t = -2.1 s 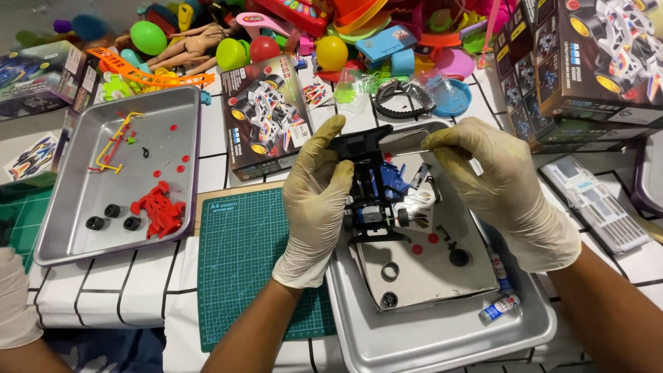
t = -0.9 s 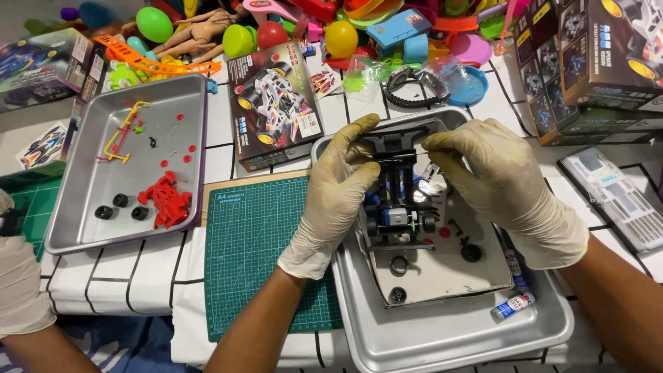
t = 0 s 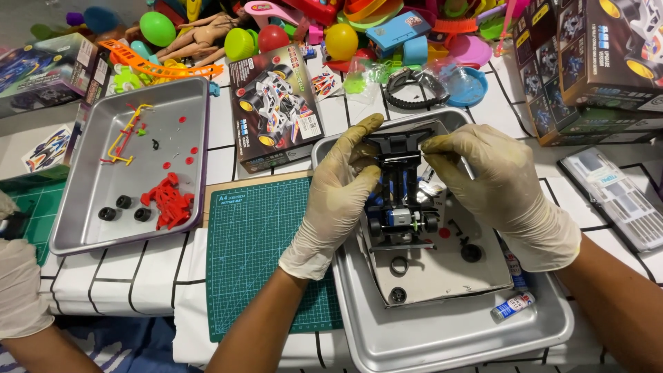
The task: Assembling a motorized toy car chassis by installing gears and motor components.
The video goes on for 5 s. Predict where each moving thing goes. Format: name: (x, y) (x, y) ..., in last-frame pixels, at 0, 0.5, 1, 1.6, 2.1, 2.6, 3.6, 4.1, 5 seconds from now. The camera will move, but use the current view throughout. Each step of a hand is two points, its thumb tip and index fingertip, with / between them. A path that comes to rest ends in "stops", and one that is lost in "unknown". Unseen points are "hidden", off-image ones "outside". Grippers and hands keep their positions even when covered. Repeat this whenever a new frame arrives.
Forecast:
black toy car chassis: (400, 190) (400, 190) (400, 190) (400, 190) (399, 190) (399, 189) (401, 189) (374, 164) (362, 165)
left hand: (375, 170)/(377, 119) (378, 170)/(379, 120) (378, 169)/(379, 120) (378, 170)/(378, 121) (376, 168)/(377, 120) (377, 167)/(378, 119) (392, 176)/(393, 165) (360, 145)/(361, 143) (348, 140)/(345, 133)
right hand: (427, 151)/(430, 146) (425, 153)/(428, 146) (428, 153)/(431, 146) (425, 154)/(430, 148) (424, 156)/(429, 145) (426, 155)/(428, 147) (431, 154)/(430, 151) (437, 146)/(439, 138) (439, 253)/(478, 237)

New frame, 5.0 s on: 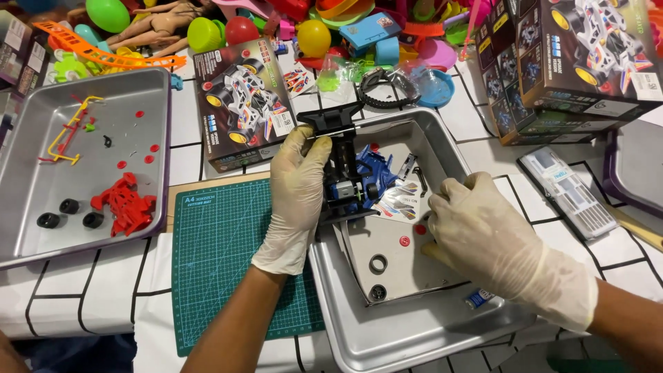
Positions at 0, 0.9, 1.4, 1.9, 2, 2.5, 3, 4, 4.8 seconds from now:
black toy car chassis: (340, 164) (343, 164) (354, 163) (359, 166) (360, 167) (365, 171) (371, 177) stops
left hand: (326, 138)/(322, 131) (331, 139)/(331, 128) (343, 145)/(338, 133) (348, 149)/(341, 141) (350, 151)/(343, 139) (357, 155)/(349, 143) (366, 163)/(358, 143) (361, 156)/(353, 144) (360, 160)/(355, 149)
right hand: (416, 249)/(452, 232) (367, 151)/(360, 137) (386, 149)/(385, 135) (385, 142)/(396, 132) (384, 140)/(393, 129) (387, 130)/(387, 132) (376, 140)/(375, 135) (381, 135)/(379, 128) (375, 143)/(398, 125)

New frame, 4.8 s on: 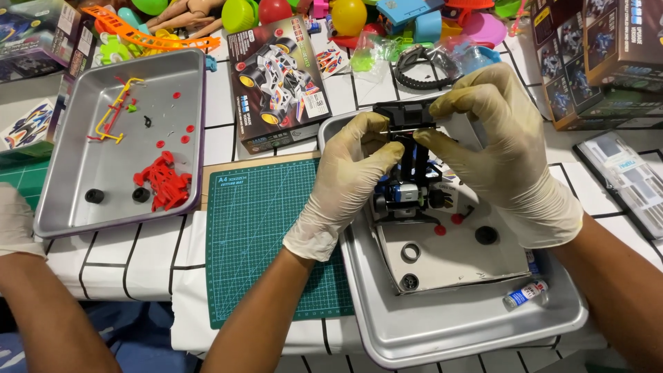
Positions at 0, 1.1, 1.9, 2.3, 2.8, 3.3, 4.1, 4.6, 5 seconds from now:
black toy car chassis: (406, 163) (406, 168) (405, 169) (406, 168) (405, 170) (404, 171) (376, 152) (359, 140) (339, 131)
blue car body shell: (416, 166) (416, 166) (416, 166) (416, 166) (416, 166) (416, 166) (416, 166) (407, 163) (422, 143)
left hand: (400, 144)/(395, 132) (392, 139)/(385, 150) (393, 138)/(384, 147) (398, 140)/(392, 148) (396, 138)/(392, 143) (395, 140)/(396, 145) (364, 120)/(362, 132) (341, 107)/(343, 112) (318, 103)/(317, 110)
right hand: (417, 125)/(446, 105) (417, 147)/(416, 105) (416, 152)/(415, 105) (414, 152)/(413, 106) (416, 148)/(412, 107) (421, 141)/(413, 106) (433, 127)/(434, 91) (432, 165)/(426, 159) (437, 140)/(421, 129)

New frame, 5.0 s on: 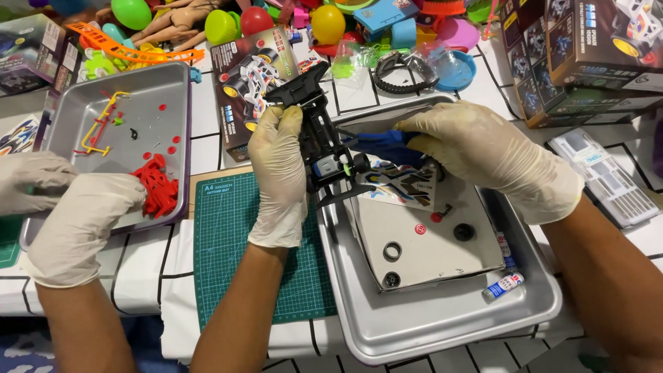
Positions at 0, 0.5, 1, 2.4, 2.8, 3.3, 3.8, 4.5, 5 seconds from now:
black toy car chassis: (319, 137) (334, 145) (341, 148) (343, 153) (342, 152) (345, 154) (345, 155) (351, 159) (357, 165)
blue car body shell: (392, 146) (405, 150) (413, 151) (383, 189) stops
small black plastic gear cover: (417, 158) (417, 158) (417, 158) (417, 158) (417, 158) hidden hidden (411, 164) (403, 140)
left hand: (297, 111)/(296, 118) (313, 117)/(311, 128) (324, 118)/(319, 127) (331, 120)/(328, 132) (329, 119)/(329, 131) (333, 121)/(330, 133) (334, 123)/(333, 130) (343, 127)/(339, 133) (349, 129)/(343, 140)
right hand: (412, 143)/(397, 132) (423, 145)/(424, 137) (418, 144)/(432, 135) (428, 189)/(441, 196) (427, 169)/(428, 166) (412, 185)/(408, 167) (427, 163)/(416, 155) (434, 167)/(416, 153) (419, 137)/(413, 127)

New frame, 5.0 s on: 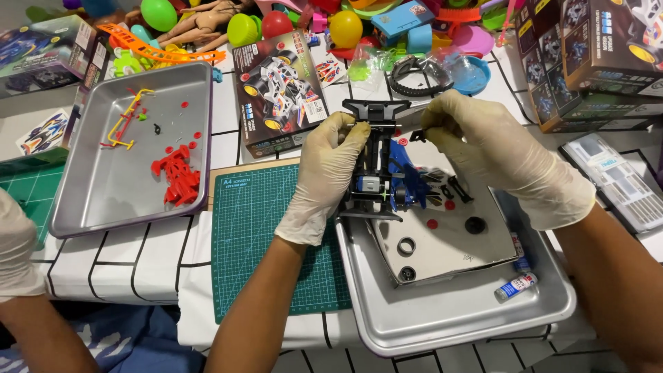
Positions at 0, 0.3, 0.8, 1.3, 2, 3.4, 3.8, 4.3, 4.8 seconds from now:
black toy car chassis: (373, 160) (372, 159) (376, 160) (397, 176) (395, 173) (397, 175) stops
small black plastic gear cover: (421, 135) (420, 129) (417, 129) (409, 135) (409, 134) (397, 134) (391, 134) stops
left hand: (367, 125)/(360, 135) (365, 125)/(358, 135) (368, 125)/(361, 135) (391, 143)/(387, 152) (389, 151)/(386, 153) (389, 149)/(392, 145) (389, 150)/(394, 147) (390, 147)/(396, 147) (389, 144)/(392, 142)
right hand: (435, 135)/(429, 124) (424, 131)/(419, 106) (414, 131)/(417, 113) (405, 140)/(415, 116) (405, 138)/(415, 117) (400, 143)/(408, 129) (399, 141)/(401, 135) (401, 140)/(403, 133) (400, 140)/(402, 127)

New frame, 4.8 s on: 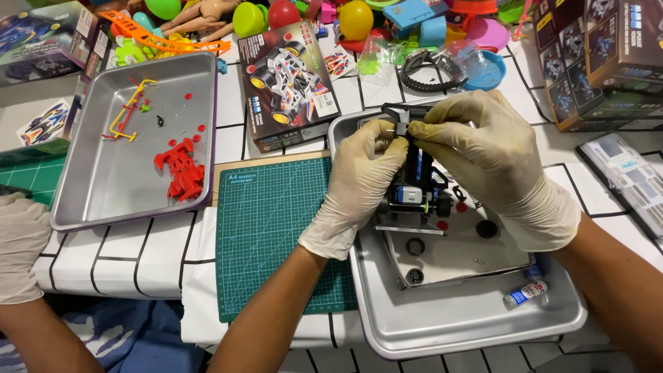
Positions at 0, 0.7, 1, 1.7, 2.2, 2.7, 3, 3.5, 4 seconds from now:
small black plastic gear cover: (407, 127) (402, 125) (405, 127) (407, 127) (415, 132) (416, 141) (415, 143) (416, 144) (414, 137)
left hand: (403, 142)/(406, 140) (401, 133)/(397, 137) (397, 124)/(398, 139) (395, 126)/(391, 144) (398, 128)/(395, 141) (406, 138)/(406, 152) (406, 141)/(408, 152) (408, 137)/(407, 154) (389, 126)/(400, 148)
right hand: (416, 138)/(420, 125) (426, 128)/(418, 120) (416, 136)/(420, 120) (416, 132)/(418, 120) (438, 125)/(451, 74) (425, 136)/(430, 122) (422, 138)/(429, 123) (425, 138)/(431, 122) (429, 132)/(434, 118)

